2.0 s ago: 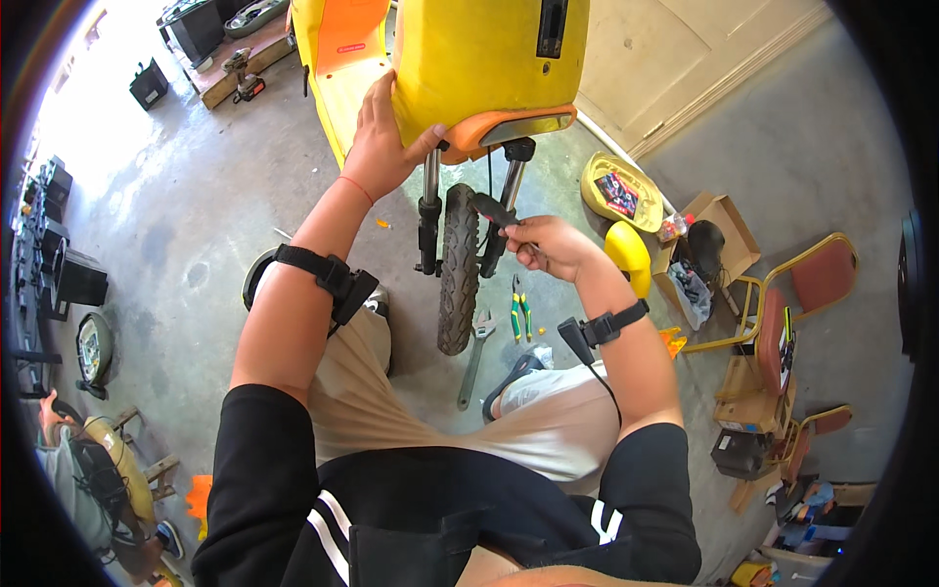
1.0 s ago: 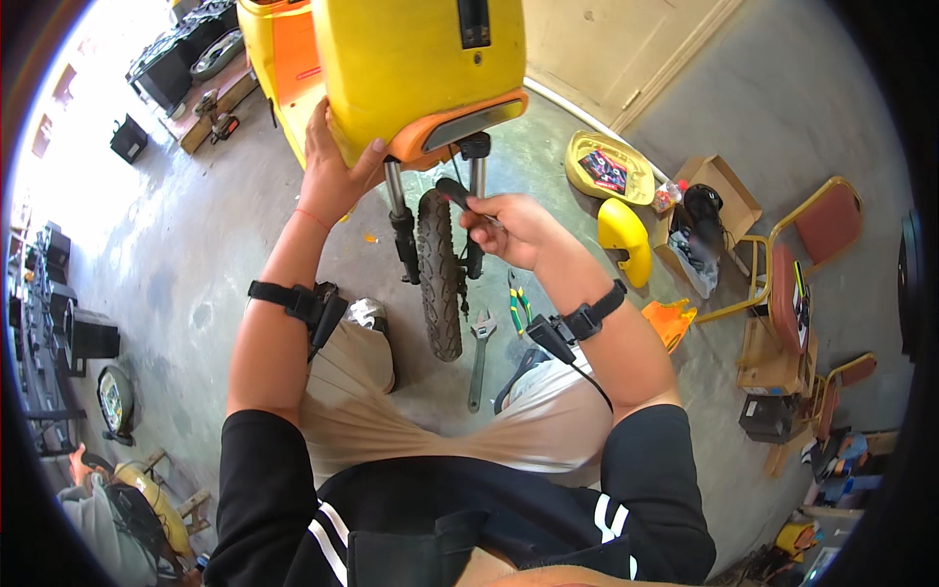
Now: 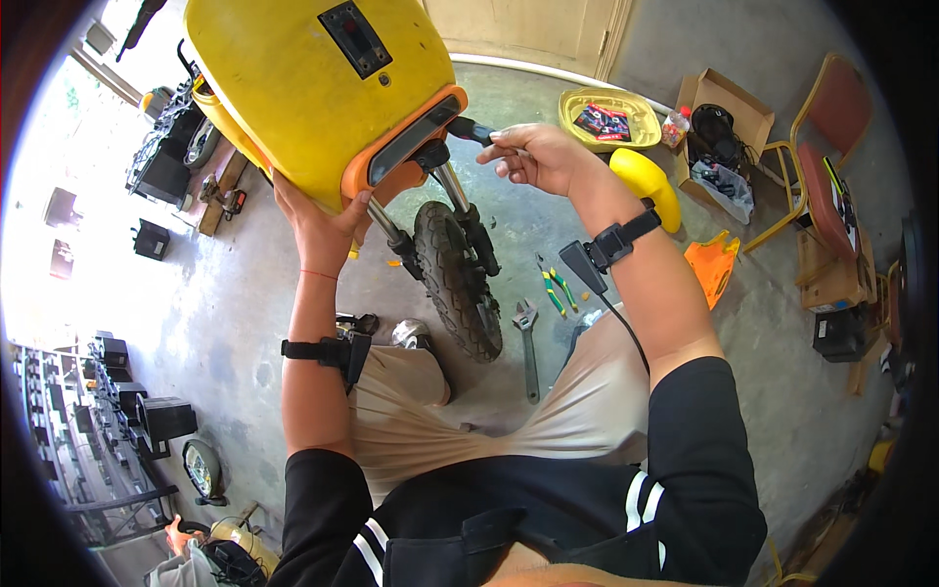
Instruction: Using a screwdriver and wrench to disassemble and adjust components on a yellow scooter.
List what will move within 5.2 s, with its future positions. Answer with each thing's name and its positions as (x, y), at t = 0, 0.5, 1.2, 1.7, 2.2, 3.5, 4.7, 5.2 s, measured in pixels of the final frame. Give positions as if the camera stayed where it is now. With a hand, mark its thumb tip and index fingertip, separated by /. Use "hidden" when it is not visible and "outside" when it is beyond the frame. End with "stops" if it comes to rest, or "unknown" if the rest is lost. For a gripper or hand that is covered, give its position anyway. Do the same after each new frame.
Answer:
black and red screwdriver: (489, 138) (496, 135) (552, 90) (555, 109) (528, 121) (507, 91) (460, 61) (519, 80)
right hand: (499, 138)/(487, 144) (503, 140)/(490, 145) (524, 98)/(511, 87) (522, 114)/(512, 116) (499, 133)/(500, 130) (477, 95)/(477, 86) (444, 62)/(450, 49) (497, 81)/(502, 89)

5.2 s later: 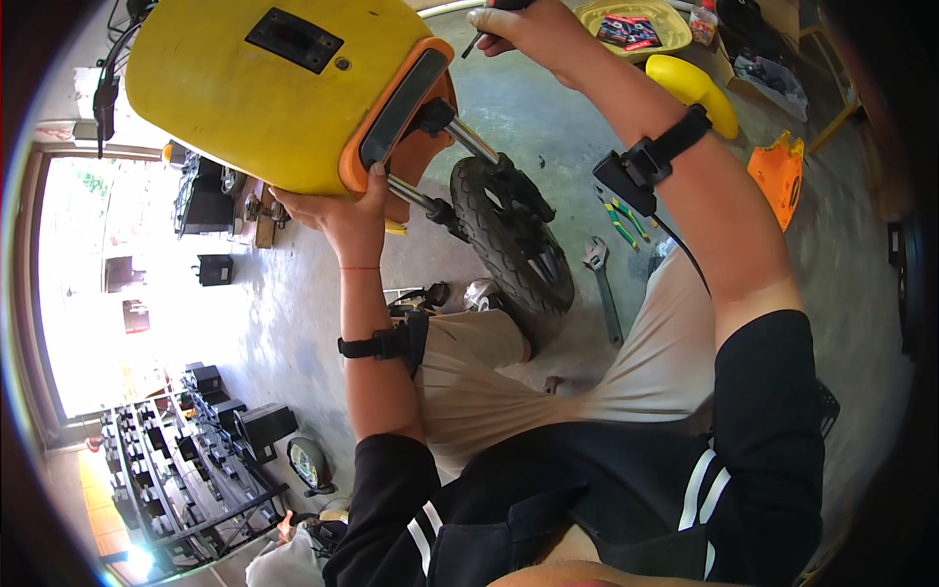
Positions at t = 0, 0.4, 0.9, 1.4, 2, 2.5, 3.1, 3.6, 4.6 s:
black and red screwdriver: (496, 9) (502, 23) (514, 25) (494, 15) (484, 7) (465, 9) (572, 20) (621, 48) (389, 234)
left hand: (382, 168)/(272, 186) (378, 168)/(271, 187) (377, 169)/(270, 188) (377, 169)/(270, 189) (380, 169)/(269, 188) (382, 171)/(270, 193) (397, 171)/(283, 184) (370, 183)/(289, 179) (367, 183)/(281, 173)
right hand: (472, 18)/(482, 24) (475, 35)/(475, 33) (491, 26)/(490, 30) (473, 26)/(472, 14) (470, 17)/(478, 17) outside (555, 22)/(547, 17) (610, 6)/(598, 18) (410, 243)/(373, 225)

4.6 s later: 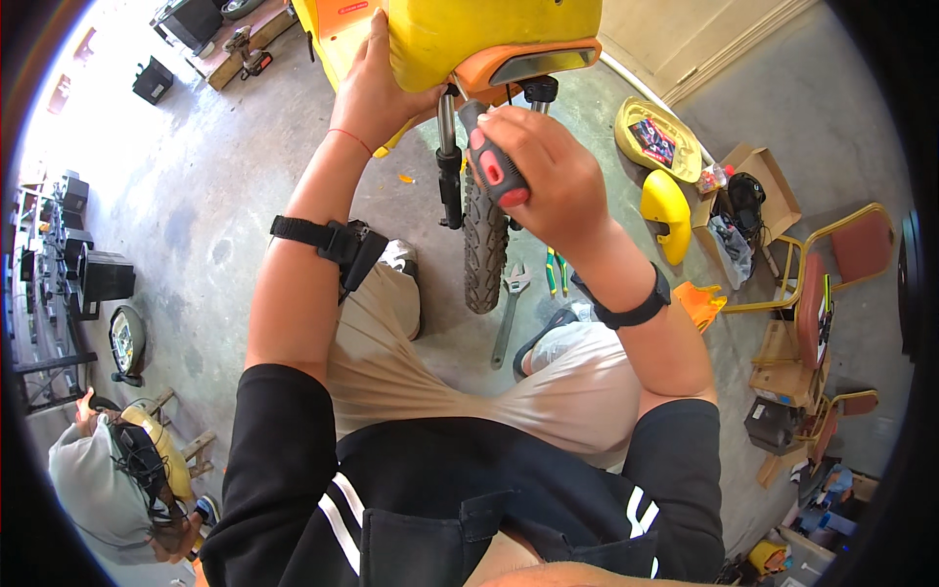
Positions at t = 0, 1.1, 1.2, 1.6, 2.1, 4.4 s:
black and red screwdriver: (484, 142) (474, 142) (476, 143) (464, 153) (468, 147) (546, 173)
left hand: (445, 85)/(381, 9) (429, 87)/(375, 38) (416, 89)/(376, 66) (460, 93)/(471, 111) (383, 26)/(376, 46) unknown
right hand: (486, 165)/(489, 123) (470, 161)/(490, 138) (470, 167)/(492, 144) (459, 193)/(478, 140) (473, 143)/(452, 179) (528, 173)/(536, 202)

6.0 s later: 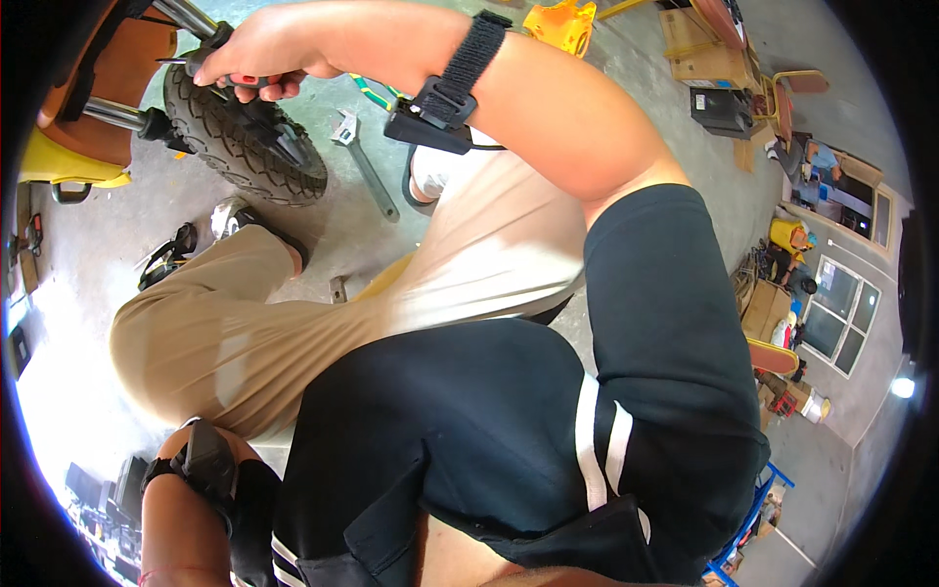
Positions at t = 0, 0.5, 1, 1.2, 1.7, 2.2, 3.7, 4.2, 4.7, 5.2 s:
black and red screwdriver: (205, 63) (211, 70) (203, 61) outside hidden hidden hidden outside outside outside
right hand: (193, 88)/(227, 94) (199, 94)/(233, 100) (193, 80)/(241, 90) outside/(221, 9) unknown

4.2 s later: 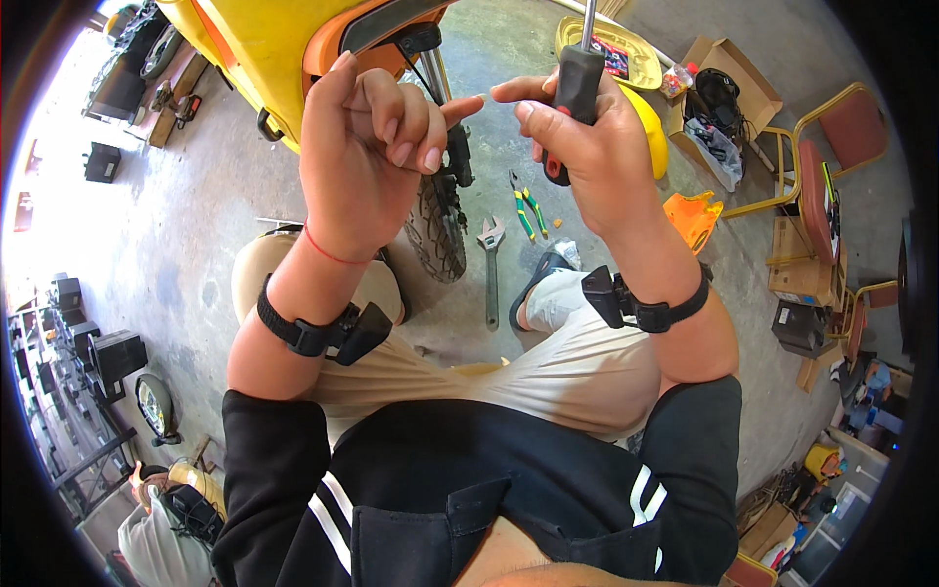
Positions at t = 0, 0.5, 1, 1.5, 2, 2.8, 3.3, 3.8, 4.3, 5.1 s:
black and red screwdriver: (580, 73) (559, 83) (522, 105) (471, 82) (444, 75) (492, 26) (489, 31) (501, 35) (539, 76) (633, 131)
left hand: (343, 59)/(369, 136) (473, 151)/(476, 66) (454, 181)/(449, 157) (376, 98)/(368, 94) (360, 68)/outside (350, 54)/(360, 16) (349, 54)/(356, 17) (350, 53)/(356, 15) (362, 56)/(365, 20) (383, 52)/(386, 18)
right hand: (521, 109)/(539, 96) (509, 118)/(540, 108) (519, 136)/(524, 124) (484, 100)/(486, 89) (454, 93)/(453, 97) (479, 36)/(476, 49) (488, 50)/(480, 62) (499, 50)/(506, 51) (552, 91)/(554, 84) (628, 140)/(637, 149)

